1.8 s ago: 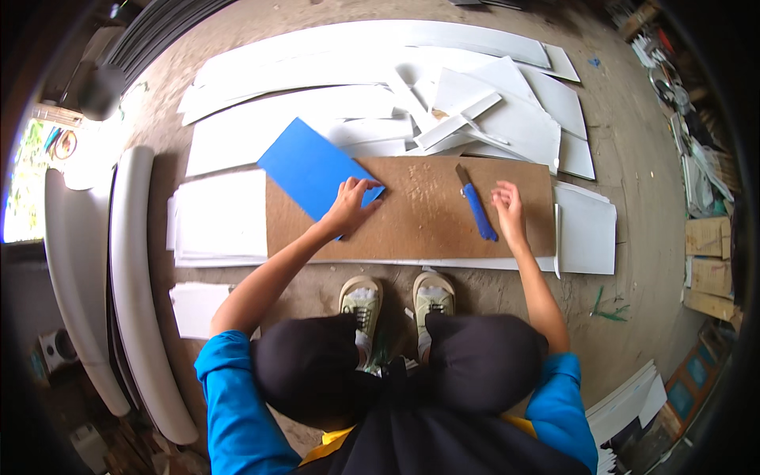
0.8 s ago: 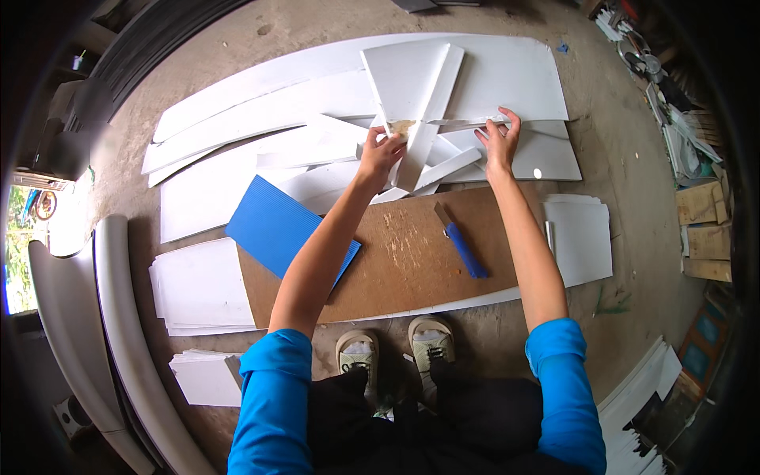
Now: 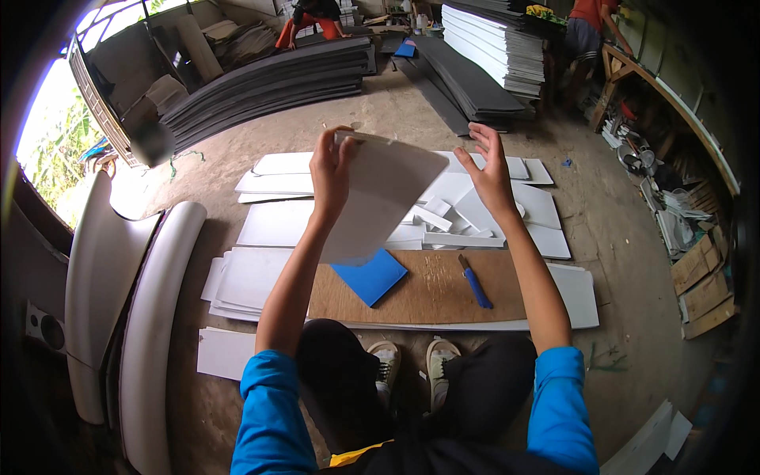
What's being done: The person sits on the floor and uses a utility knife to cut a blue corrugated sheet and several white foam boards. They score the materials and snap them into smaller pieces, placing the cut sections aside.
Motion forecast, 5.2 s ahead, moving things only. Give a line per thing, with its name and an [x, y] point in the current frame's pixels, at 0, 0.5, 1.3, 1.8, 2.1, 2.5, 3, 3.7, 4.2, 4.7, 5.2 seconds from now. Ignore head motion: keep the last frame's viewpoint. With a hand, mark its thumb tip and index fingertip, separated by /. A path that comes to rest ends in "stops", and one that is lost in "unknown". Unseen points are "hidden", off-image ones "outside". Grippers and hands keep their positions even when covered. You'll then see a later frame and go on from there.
white foam board with a brown stain: [378, 192] [417, 250] [415, 269] [409, 288] [381, 288] [410, 255] [394, 261] [421, 256] [421, 253] [433, 206] [447, 202]
blue-handled utility knife: [474, 284] [474, 284] [474, 284] [474, 284] [474, 284] [474, 284] [474, 284] [474, 284] [463, 279] [514, 205] [474, 218]
thin curled white edge strip: hidden hidden hidden [480, 195] [502, 173] [454, 285] stops
left hand: [351, 140]/[349, 132] [417, 178]/[416, 160] [435, 198]/[436, 182] [452, 230]/[460, 211] [435, 239]/[445, 224] [415, 198]/[403, 189] [438, 222]/[420, 199] [420, 204]/[405, 206] [407, 194]/[394, 198] [417, 178]/[405, 172] [448, 209]/[446, 184]
right hand: [456, 152]/[472, 129] [458, 197]/[462, 173] [467, 195]/[471, 186] [504, 178]/[513, 174] [520, 177]/[527, 173] [471, 198]/[479, 189] [438, 202]/[450, 188] [485, 205]/[489, 203] [461, 295]/[471, 282] [512, 214]/[513, 222] [483, 234]/[495, 238]

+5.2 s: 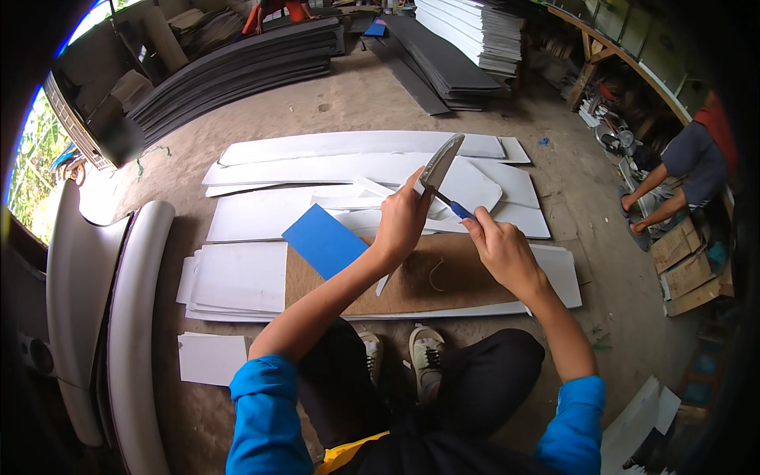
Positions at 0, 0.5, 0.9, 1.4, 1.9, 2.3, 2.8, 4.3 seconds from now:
white foam board with a brown stain: [427, 190] [432, 190] [448, 200] [438, 201] [437, 203] [444, 201] [447, 209] [440, 202]
blue-handled utility knife: [458, 209] [465, 211] [475, 229] [479, 238] [473, 226] [470, 216] [473, 212] [469, 198]
left hand: [428, 197]/[425, 170] [431, 208]/[425, 176] [444, 225]/[434, 194] [434, 227]/[427, 192] [433, 227]/[425, 193] [435, 229]/[429, 196] [440, 236]/[435, 209] [441, 222]/[432, 196]
right hand: [468, 225]/[480, 228] [470, 232]/[484, 233] [472, 243]/[490, 242] [475, 253]/[495, 247] [471, 243]/[492, 239] [469, 237]/[490, 232] [468, 233]/[487, 229] [465, 211]/[475, 222]

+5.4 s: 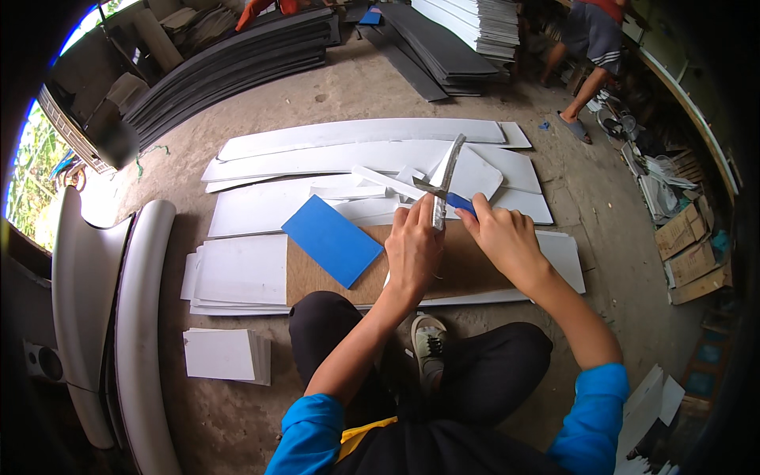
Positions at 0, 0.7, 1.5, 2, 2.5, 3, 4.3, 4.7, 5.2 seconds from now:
white foam board with a brown stain: [442, 196] [440, 194] [430, 191] [439, 202] [446, 197] [440, 195] [410, 251] [419, 203] [409, 179]
blue-handled utility knife: [456, 201] [456, 192] [470, 189] [466, 188] [468, 180] [470, 181] [499, 171] [497, 158] [456, 173]
left hand: [433, 227]/[427, 194] [433, 225]/[430, 191] [427, 209]/[423, 185] [436, 219]/[433, 192] [440, 222]/[439, 191] [438, 218]/[435, 193] [348, 156]/[360, 170] [413, 192]/[385, 152] [433, 207]/[411, 159]
right hand: [463, 212]/[485, 212] [460, 206]/[483, 204] [475, 202]/[497, 203] [472, 201]/[494, 201] [474, 193]/[496, 196] [476, 193]/[498, 194] [469, 171]/[489, 172] [451, 168]/[474, 166] [418, 196]/[439, 184]

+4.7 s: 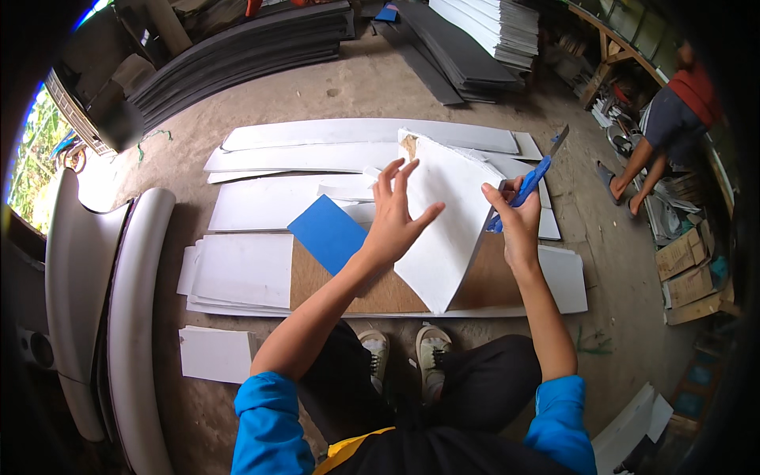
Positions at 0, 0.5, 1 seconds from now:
white foam board with a brown stain: [445, 220] [438, 195] [409, 213]
blue-handled utility knife: [530, 182] [489, 194] [507, 183]
left hand: [441, 208]/[413, 162] [461, 226]/[442, 173] [465, 248]/[474, 200]
right hand: [484, 187]/[505, 186] [450, 215]/[469, 203] [478, 197]/[483, 200]

